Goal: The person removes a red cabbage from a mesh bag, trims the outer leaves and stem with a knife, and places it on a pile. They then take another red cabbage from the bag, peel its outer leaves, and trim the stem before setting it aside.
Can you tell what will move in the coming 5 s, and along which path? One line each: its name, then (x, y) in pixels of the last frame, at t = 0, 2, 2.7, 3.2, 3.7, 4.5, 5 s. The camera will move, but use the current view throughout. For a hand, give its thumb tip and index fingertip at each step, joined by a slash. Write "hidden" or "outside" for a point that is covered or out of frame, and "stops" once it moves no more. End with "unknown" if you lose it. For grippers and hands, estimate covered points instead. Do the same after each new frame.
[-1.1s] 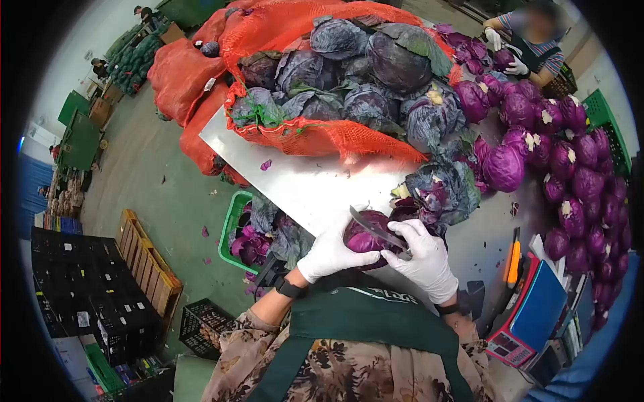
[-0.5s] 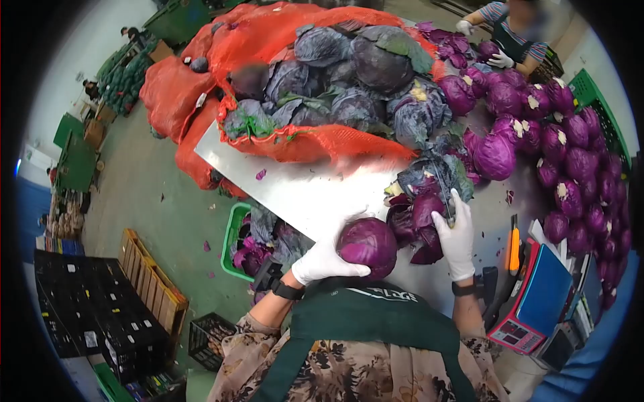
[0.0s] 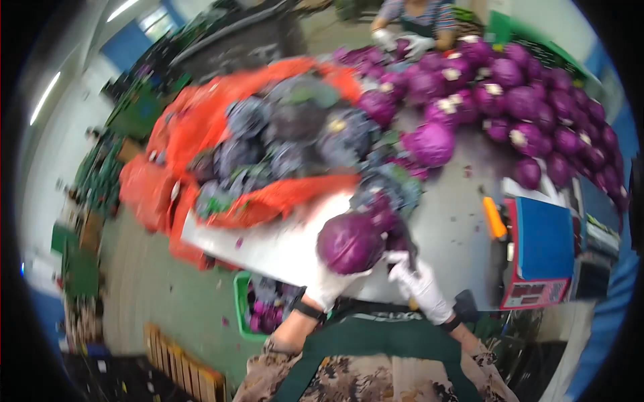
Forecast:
curved knife: (409, 246) hidden hidden hidden (330, 247) (347, 236) (325, 243)
untrimmed blue-grey cabbage: (213, 199) (213, 199) (213, 199) (213, 199) (213, 199) (213, 199) (229, 218)
bunch of loose cabbage leaves: (389, 206) (389, 206) (390, 211) (351, 257) (239, 308) (272, 303) (272, 303)
left hand: (325, 243)/(351, 232) (612, 149)/(608, 153) (419, 181)/(396, 152) (376, 264)/(379, 222) (264, 307)/(264, 299) (204, 184)/(208, 196) (212, 221)/(203, 219)
right hand: (395, 271)/(390, 259) (564, 308)/(559, 305) (485, 309)/(476, 314) (439, 278)/(435, 285) (332, 265)/(336, 271) (347, 258)/(349, 262) (329, 261)/(330, 265)

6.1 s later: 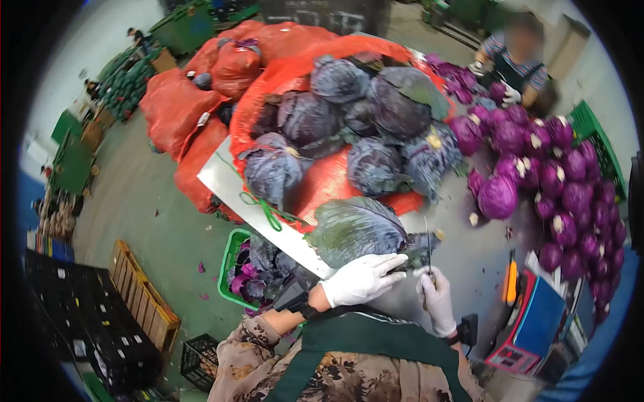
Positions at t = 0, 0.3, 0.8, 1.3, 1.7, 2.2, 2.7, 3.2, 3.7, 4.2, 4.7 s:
curved knife: (429, 251) (435, 261) (429, 249) (421, 236) (446, 225) (490, 245) (419, 277) (409, 274) (410, 269) (409, 272) (399, 275)
red cabbage with pale stem: (360, 231) (376, 245) (397, 254) (397, 248) (427, 245) (386, 245) (398, 262) (397, 258) (400, 257) (401, 259) (376, 260)
large blue-green cabbage leaf: hidden hidden hidden (398, 248) (431, 238) (467, 232) stops
left hand: (389, 285)/(401, 268) (375, 262)/(366, 210) (388, 238)/(384, 211) (380, 241)/(379, 222) (426, 260)/(434, 240) (369, 247)/(364, 221) (386, 289)/(387, 243) (384, 283)/(383, 239) (387, 283)/(388, 241) (391, 279)/(392, 242) (366, 280)/(345, 239)
right hand: (421, 275)/(416, 277) (423, 276)/(423, 267) (408, 265)/(422, 246) (419, 259)/(430, 244) (443, 245)/(450, 240) (480, 248)/(484, 246) (421, 289)/(421, 287) (411, 293)/(416, 293) (413, 288)/(419, 288) (407, 286)/(413, 285) (391, 282)/(387, 278)

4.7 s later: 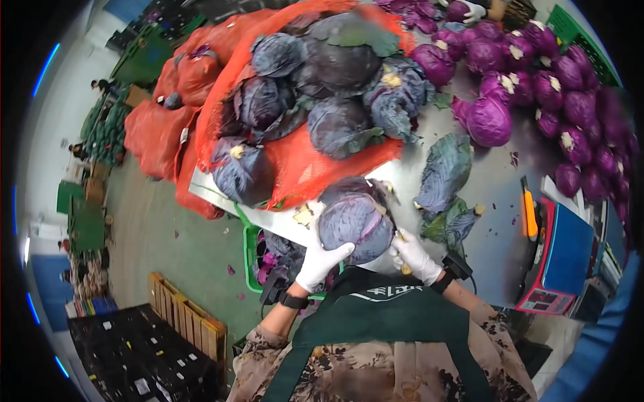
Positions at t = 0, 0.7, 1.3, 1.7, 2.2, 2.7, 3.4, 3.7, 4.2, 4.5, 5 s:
curved knife: (396, 231) (420, 205) (373, 221) (401, 197) hidden hidden hidden (351, 232) (351, 230) (363, 205) (359, 202)
red cabbage with pale stem: (355, 223) (370, 227) (368, 228) (378, 227) (366, 244) (340, 233) (345, 232) (352, 229) (353, 230) (352, 235) (328, 230)
cabbage stem end with leaf bases: (376, 193) (391, 163) stops
left hand: (353, 247)/(324, 208) (372, 240)/(347, 201) (373, 245)/(346, 203) (385, 248)/(356, 204) (370, 269)/(372, 222) (340, 243)/(314, 213) (354, 262)/(322, 214) (366, 261)/(328, 214) (367, 258)/(330, 212) (363, 262)/(327, 216) (335, 250)/(294, 218)
right hand: (388, 241)/(385, 237) (412, 210)/(412, 190) (391, 238)/(393, 199) (402, 204)/(403, 183) (401, 194)/(398, 177) (401, 219)/(410, 181) (423, 198)/(441, 159) (372, 246)/(375, 205) (369, 243)/(372, 209) (371, 224)/(374, 210) (375, 227)/(371, 210)

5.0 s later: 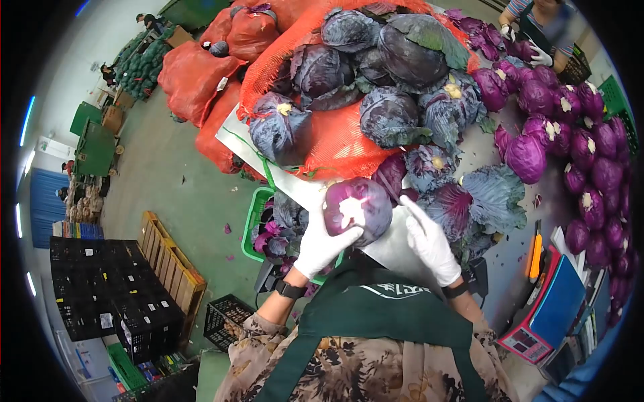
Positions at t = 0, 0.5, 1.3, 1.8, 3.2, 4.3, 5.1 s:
curved knife: (394, 193) (391, 210) (376, 223) (375, 209) (390, 189) (379, 216) (410, 208)
red cabbage with pale stem: (357, 211) (368, 205) (373, 212) (374, 211) (387, 235) (371, 232) (369, 225)
left hand: (359, 233)/(326, 190) (374, 228)/(340, 179) (383, 243)/(347, 190) (386, 243)/(351, 189) (393, 262)/(386, 207) (378, 257)/(360, 202) (357, 226)/(340, 210)
right hand: (405, 221)/(403, 205) (405, 234)/(404, 207) (391, 238)/(402, 200) (385, 230)/(399, 194) (406, 205)/(410, 202) (395, 235)/(395, 214) (393, 235)/(411, 190)

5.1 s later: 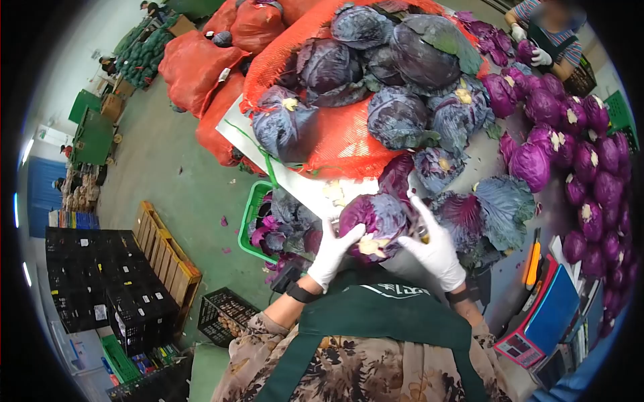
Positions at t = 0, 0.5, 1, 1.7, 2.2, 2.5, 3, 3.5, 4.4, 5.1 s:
curved knife: (417, 213) (407, 220) (391, 215) (468, 186) (452, 192) (408, 204) (438, 178) (401, 207) (382, 218) (432, 171)
red cabbage with pale stem: (373, 227) (390, 221) (392, 217) (381, 228) (386, 234) (392, 238) (390, 243) (374, 217) (379, 220) (380, 224)
left hand: (361, 228)/(343, 210) (392, 253)/(379, 192) (397, 250)/(382, 190) (382, 263)/(358, 209) (386, 272)/(381, 219) (389, 276)/(397, 227) (384, 281)/(399, 240) (376, 224)/(346, 181) (383, 244)/(358, 189) (382, 252)/(362, 197)
right hand: (398, 239)/(418, 195) (415, 241)/(431, 204) (401, 238)/(421, 204) (468, 198)/(458, 201) (445, 193)/(449, 186) (410, 237)/(419, 196) (442, 201)/(445, 195) (410, 230)/(413, 205) (397, 238)/(404, 201) (436, 191)/(433, 177)

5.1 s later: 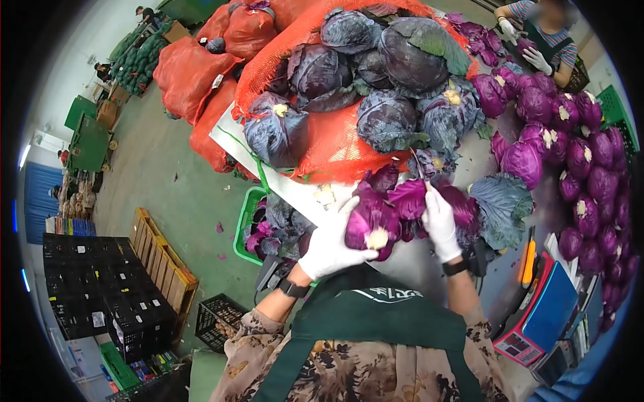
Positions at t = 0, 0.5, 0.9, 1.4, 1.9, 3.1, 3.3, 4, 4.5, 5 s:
curved knife: (422, 173) (453, 172) (363, 223) (393, 200) (371, 222) (395, 221) (369, 221) (424, 190) (444, 192) (354, 226)
red cabbage with pale stem: (370, 226) (349, 240) (366, 241) (371, 238) (372, 235) (377, 231) (376, 234) (371, 243) (347, 253) (349, 251)
left hand: (374, 254)/(352, 200) (357, 256)/(326, 206) (373, 258)/(351, 208) (383, 265)/(358, 213) (379, 265)/(356, 206) (379, 256)/(355, 204) (382, 254)/(361, 208) (380, 271)/(362, 211) (349, 276)/(338, 221) (355, 268)/(332, 217)
right hand: (426, 193)/(424, 179) (454, 202)/(451, 186) (369, 256)/(380, 223) (400, 226)/(408, 209) (376, 249)/(387, 225) (393, 252)/(406, 225) (385, 244)/(392, 218) (418, 209)/(418, 211) (437, 200)/(443, 196) (372, 239)/(374, 224)

